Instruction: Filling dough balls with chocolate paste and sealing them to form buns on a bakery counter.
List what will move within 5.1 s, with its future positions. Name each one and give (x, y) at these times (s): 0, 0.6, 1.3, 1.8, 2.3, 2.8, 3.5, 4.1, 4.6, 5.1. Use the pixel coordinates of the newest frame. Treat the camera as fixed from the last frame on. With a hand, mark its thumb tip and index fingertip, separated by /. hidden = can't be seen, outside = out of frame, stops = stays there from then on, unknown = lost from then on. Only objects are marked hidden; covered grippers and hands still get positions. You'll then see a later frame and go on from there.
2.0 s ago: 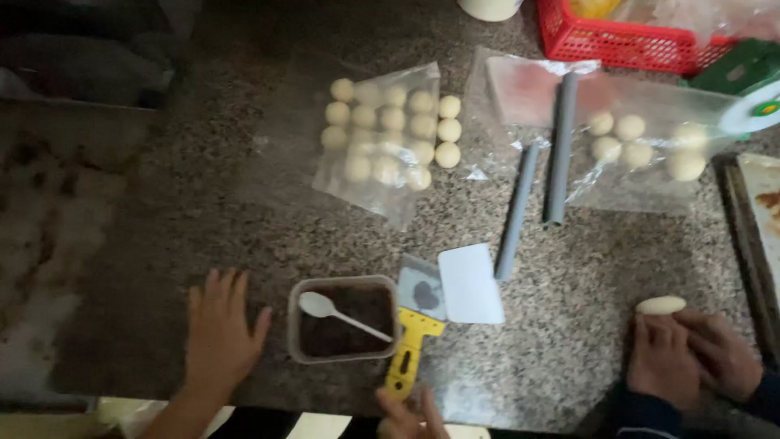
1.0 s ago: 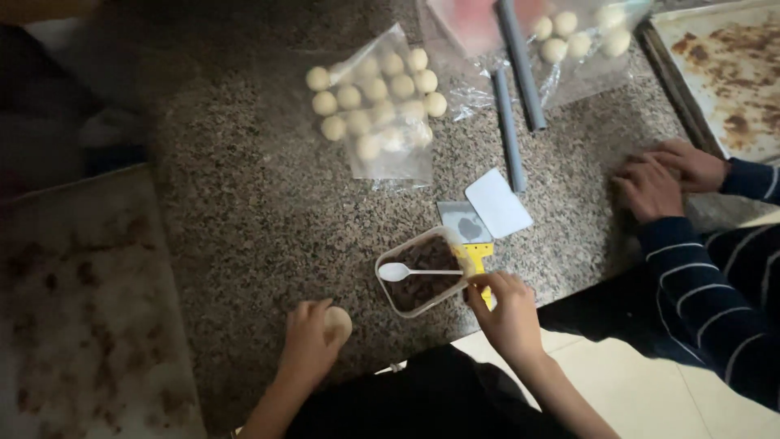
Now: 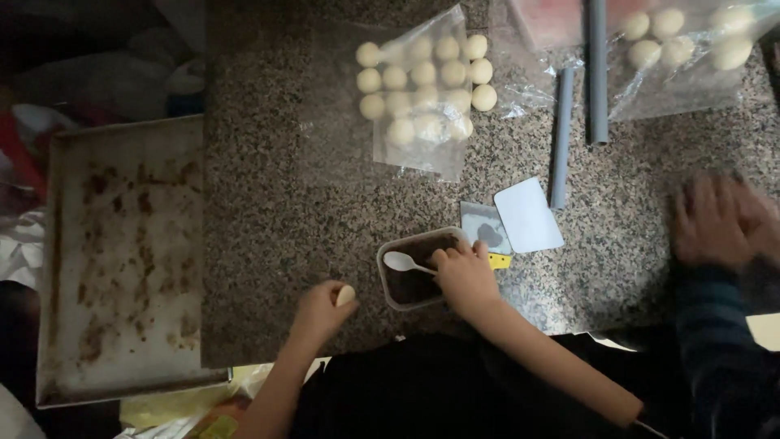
dough ball: (344, 295) (314, 319) (271, 338) (300, 349) (326, 258) (355, 250) (344, 236) (372, 240) (374, 254) (366, 253)
white plastic spoon: (414, 266) (460, 269) (456, 287) (420, 279) (437, 290) (447, 281) (427, 252) stops
left hand: (357, 303)/(347, 287) (313, 311)/(319, 305) (263, 329)/(285, 322) (293, 342)/(306, 337) (328, 246)/(333, 243) (354, 227)/(369, 236) (352, 228)/(362, 235) (370, 216)/(393, 233) (373, 242)/(391, 245) (372, 249)/(384, 245)
right hand: (437, 280)/(441, 266) (478, 284)/(484, 280) (464, 310)/(464, 295) (413, 326)/(412, 305) (436, 333)/(437, 318) (415, 304)/(424, 284) (393, 256)/(419, 260) (375, 251)/(379, 242) (376, 258)/(381, 252) (415, 269)/(425, 267)

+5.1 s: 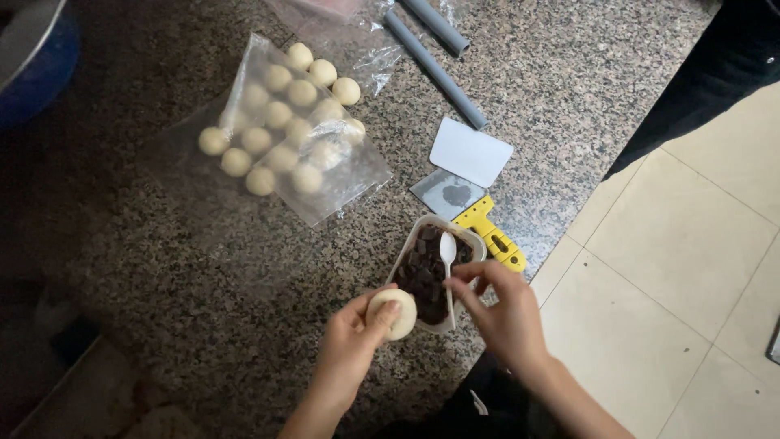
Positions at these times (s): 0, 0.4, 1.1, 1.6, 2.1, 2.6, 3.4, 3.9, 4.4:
dough ball: (391, 313) (371, 314) (372, 312) (415, 307) (414, 311) (418, 315) (412, 313) (418, 325) (470, 336)
dark chocolate piece: (391, 307) (382, 309) (367, 311) (412, 310) (414, 310) (416, 313) (416, 316) (416, 317) (466, 332)
dark chocolate piece: hidden hidden (430, 269) (420, 309) (423, 316) (425, 313) (424, 322) (423, 331) (473, 345)
left hand: (394, 305)/(397, 290) (371, 304)/(377, 287) (352, 299)/(373, 289) (396, 302)/(411, 278) (416, 321)/(416, 287) (400, 308)/(423, 286) (415, 319)/(418, 290) (412, 322)/(421, 296) (456, 335)/(465, 307)
right hand: (447, 286)/(453, 276) (434, 241)/(440, 242) (425, 283)/(428, 267) (423, 327)/(430, 307) (422, 334)/(429, 323) (438, 324)/(429, 309) (423, 337)/(419, 314) (437, 364)/(440, 303) (488, 368)/(491, 338)

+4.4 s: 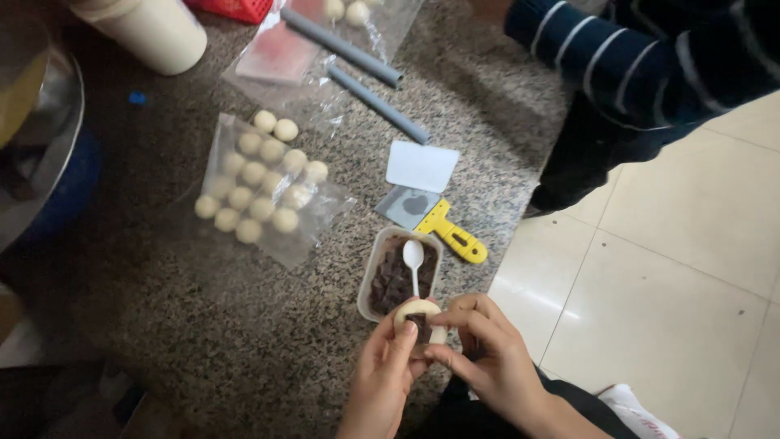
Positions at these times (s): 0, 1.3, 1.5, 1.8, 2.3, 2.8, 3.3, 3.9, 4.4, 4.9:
dough ball: (419, 324) (438, 335) (442, 335) (448, 336) (448, 331) (449, 326) (457, 321) (464, 337) (459, 354) (467, 349)
dark chocolate piece: (416, 322) (433, 328) (439, 333) hidden hidden hidden hidden hidden hidden hidden
dark chocolate piece: (423, 332) (439, 338) (445, 345) (445, 342) (447, 336) (448, 331) (458, 316) hidden hidden hidden
left hand: (410, 327)/(422, 302) (434, 339)/(433, 301) (438, 340)/(435, 306) (449, 351)/(451, 310) (443, 343)/(452, 286) (444, 341)/(434, 268) (425, 313)/(441, 292) (446, 312)/(480, 314) (451, 315)/(473, 349) (458, 288)/(489, 326)
right hand: (431, 348)/(430, 321) (462, 361)/(456, 330) (468, 367)/(460, 351) (458, 362)/(458, 308) (456, 359)/(454, 358) (451, 346)/(456, 309) (476, 329)/(485, 325) (476, 349)/(479, 343) (465, 354)/(473, 349) (477, 343)/(483, 336)

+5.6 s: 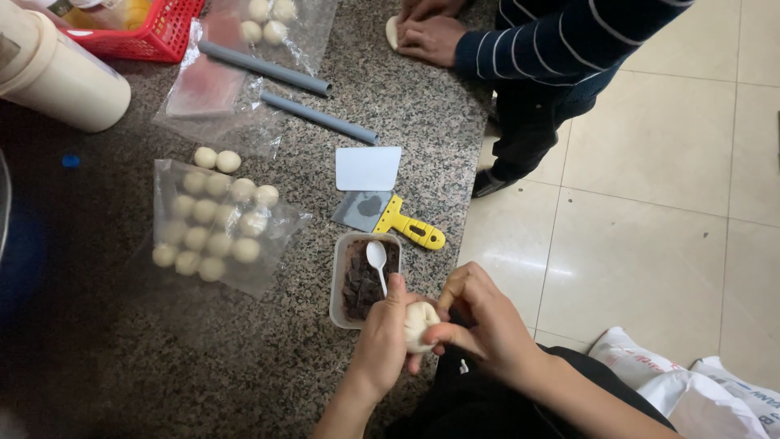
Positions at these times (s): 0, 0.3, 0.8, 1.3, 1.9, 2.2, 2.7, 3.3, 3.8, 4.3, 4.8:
dough ball: (420, 327) (420, 334) (420, 333) (416, 337) (412, 328) (409, 335) (419, 351) (288, 336) stops
clear plastic sheet: (219, 234) (219, 234) (219, 234) (219, 234) (219, 234) (219, 234) (219, 234) (219, 234) (219, 234) (223, 243) (199, 228)
left hand: (398, 277)/(443, 328) (398, 271)/(436, 347) (402, 272)/(439, 345) (378, 272)/(456, 307) (371, 276)/(425, 347) (376, 275)/(421, 364) (448, 344)/(426, 365) (307, 326)/(285, 324) (248, 322)/(230, 326) (233, 316)/(239, 336) (195, 235)/(218, 242)
right hand: (433, 336)/(444, 316) (429, 339)/(437, 324) (432, 337)/(438, 329) (430, 340)/(443, 329) (426, 340)/(440, 320) (418, 350)/(427, 335) (419, 376)/(419, 307) (417, 341)/(415, 278) (422, 321)/(425, 274) (425, 244)/(444, 221) (416, 260)/(426, 235)

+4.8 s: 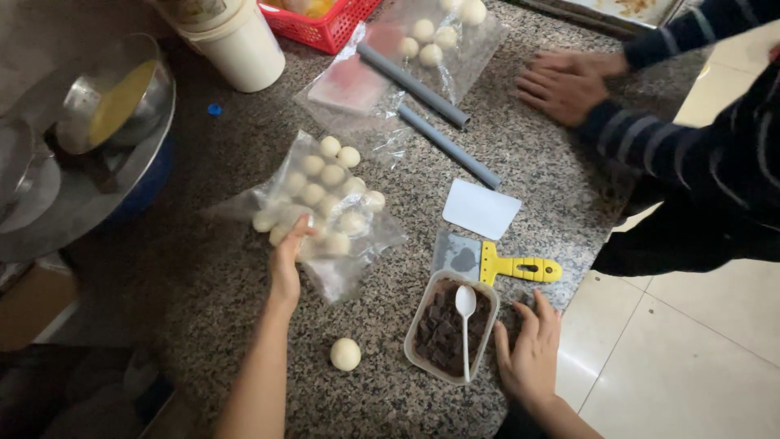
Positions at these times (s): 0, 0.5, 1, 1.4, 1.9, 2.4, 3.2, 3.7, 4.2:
dough ball: (305, 248) (297, 248) (270, 283) (367, 400) (365, 396) (364, 392) (396, 401) (399, 391) (412, 406)
left hand: (302, 222)/(316, 234) (287, 257)/(276, 244) (287, 285)/(267, 273) (385, 402)/(368, 389) (417, 371)/(400, 332) (423, 368)/(404, 319) (390, 404)/(389, 399) (403, 409)/(398, 390) (424, 415)/(406, 402)
right hand: (498, 327)/(517, 305) (497, 322)/(509, 305) (496, 322)/(507, 306) (500, 319)/(510, 302) (495, 324)/(505, 307) (498, 323)/(511, 302) (440, 332)/(435, 323) (442, 332)/(437, 316) (430, 321)/(430, 299)

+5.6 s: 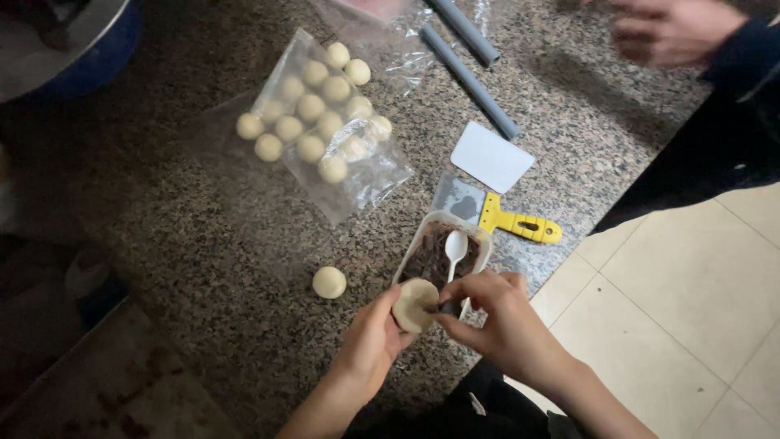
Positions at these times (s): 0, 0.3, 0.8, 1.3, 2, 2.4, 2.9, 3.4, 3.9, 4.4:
dough ball: (416, 305) (431, 313) (448, 306) (443, 299) (450, 303) (448, 302) (441, 303) (428, 305) (369, 293) (364, 299)
dark chocolate piece: (447, 307) (447, 307) (458, 307) (462, 308) (472, 298) (472, 303) (456, 315) (429, 305) (369, 292) (364, 298)
left hand: (394, 288)/(420, 279) (428, 300)/(445, 286) (439, 305)/(456, 288) (442, 309)/(449, 280) (444, 315)/(449, 278) (442, 307)/(453, 275) (447, 314)/(449, 277) (426, 302)/(439, 289) (366, 294)/(375, 273) (359, 298)/(371, 281)
right hand: (435, 323)/(439, 305) (438, 318)/(439, 299) (460, 322)/(458, 295) (458, 322)/(460, 286) (467, 313)/(472, 278) (467, 317)/(468, 286) (453, 328)/(452, 305) (485, 314)/(487, 292) (461, 278)/(459, 267) (416, 276)/(422, 270)

